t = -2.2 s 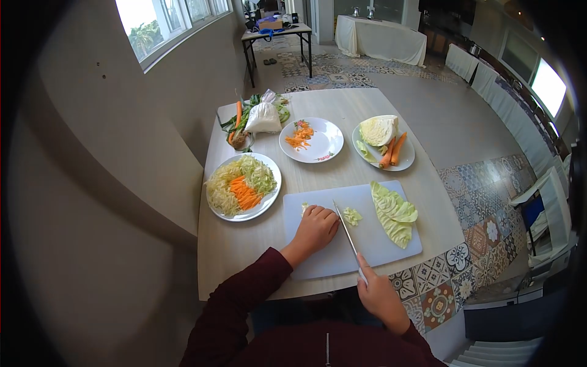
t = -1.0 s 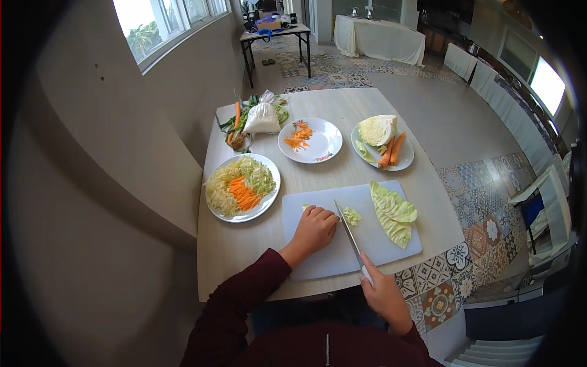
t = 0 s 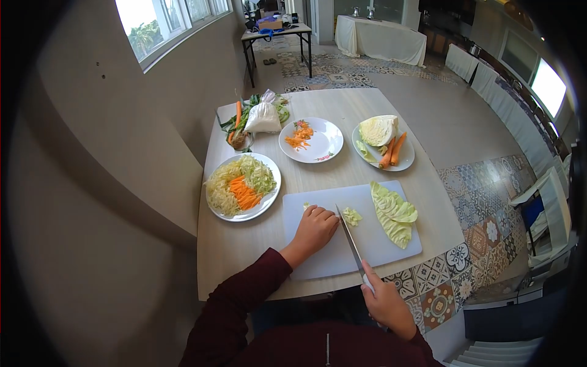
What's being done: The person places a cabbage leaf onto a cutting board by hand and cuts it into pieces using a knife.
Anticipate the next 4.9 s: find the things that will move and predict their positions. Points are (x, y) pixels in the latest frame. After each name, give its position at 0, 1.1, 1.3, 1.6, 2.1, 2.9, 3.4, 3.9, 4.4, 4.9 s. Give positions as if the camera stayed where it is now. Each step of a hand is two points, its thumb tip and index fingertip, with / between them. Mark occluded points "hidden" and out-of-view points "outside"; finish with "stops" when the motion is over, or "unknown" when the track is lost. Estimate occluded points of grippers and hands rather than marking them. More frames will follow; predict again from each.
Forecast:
white-handled kitchen knife: (354, 249) (350, 240) (350, 241) (352, 245) (354, 247) (353, 242) (351, 243) (352, 247) (344, 231) (349, 243)
right hand: (363, 287)/(365, 262) (355, 276)/(359, 249) (356, 278)/(359, 251) (361, 283)/(363, 256) (363, 285)/(364, 258) (363, 277)/(364, 252) (359, 281)/(362, 254) (360, 285)/(363, 260) (350, 267)/(353, 241) (357, 282)/(359, 254)

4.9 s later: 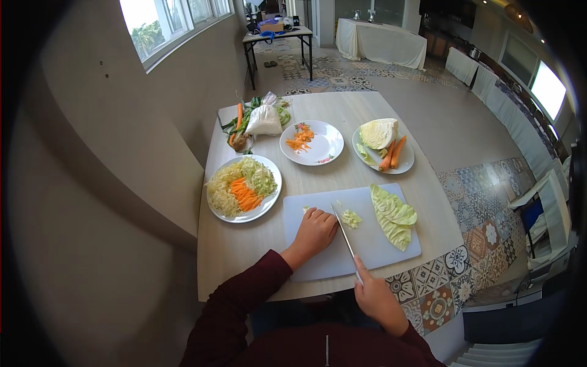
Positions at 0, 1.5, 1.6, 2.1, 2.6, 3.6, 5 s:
white-handled kitchen knife: (349, 245) (347, 238) (348, 239) (352, 243) (361, 243) (351, 245) (349, 246)
right hand: (357, 283)/(359, 256) (356, 274)/(357, 249) (357, 274)/(358, 248) (363, 276)/(361, 252) (371, 276)/(371, 252) (360, 281)/(361, 255) (359, 281)/(357, 253)

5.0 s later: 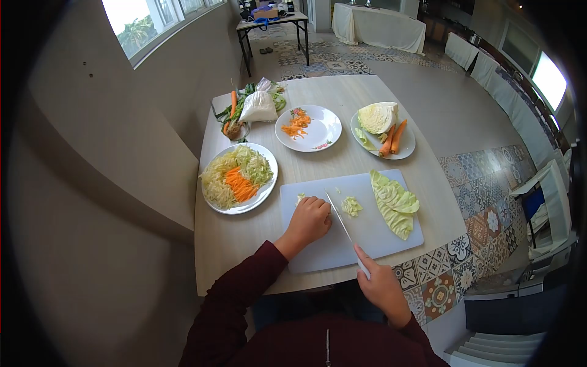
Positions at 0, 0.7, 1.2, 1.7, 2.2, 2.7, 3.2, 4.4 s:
white-handled kitchen knife: (349, 236) (355, 230) (352, 232) (352, 231) (352, 234) (362, 239) (367, 235) (371, 249)
left hand: (326, 217)/(326, 214) (336, 214)/(335, 211) (337, 214)/(335, 211) (336, 215)/(336, 211) (336, 214)/(335, 211) (335, 214)/(333, 212) (362, 226)/(354, 212) (327, 216)/(329, 209)
right hand: (359, 272)/(358, 244) (364, 268)/(365, 241) (361, 269)/(362, 242) (362, 267)/(361, 242) (361, 271)/(361, 245) (373, 276)/(371, 249) (378, 277)/(372, 253) (396, 291)/(393, 268)

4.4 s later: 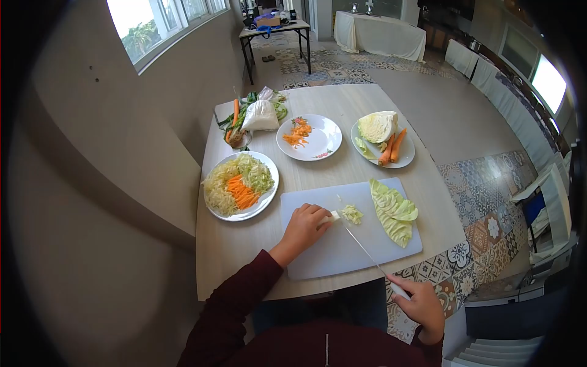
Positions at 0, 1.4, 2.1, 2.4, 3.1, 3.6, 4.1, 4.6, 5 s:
white-handled kitchen knife: (370, 256) (358, 246) (358, 247) (360, 249) (352, 240) (359, 253) (357, 243) stops
right hand: (394, 298)/(391, 275) (372, 281)/(370, 257) (371, 284)/(368, 260) (374, 286)/(371, 263) (365, 274)/(362, 250) (371, 289)/(370, 266) (367, 280)/(367, 257) stops

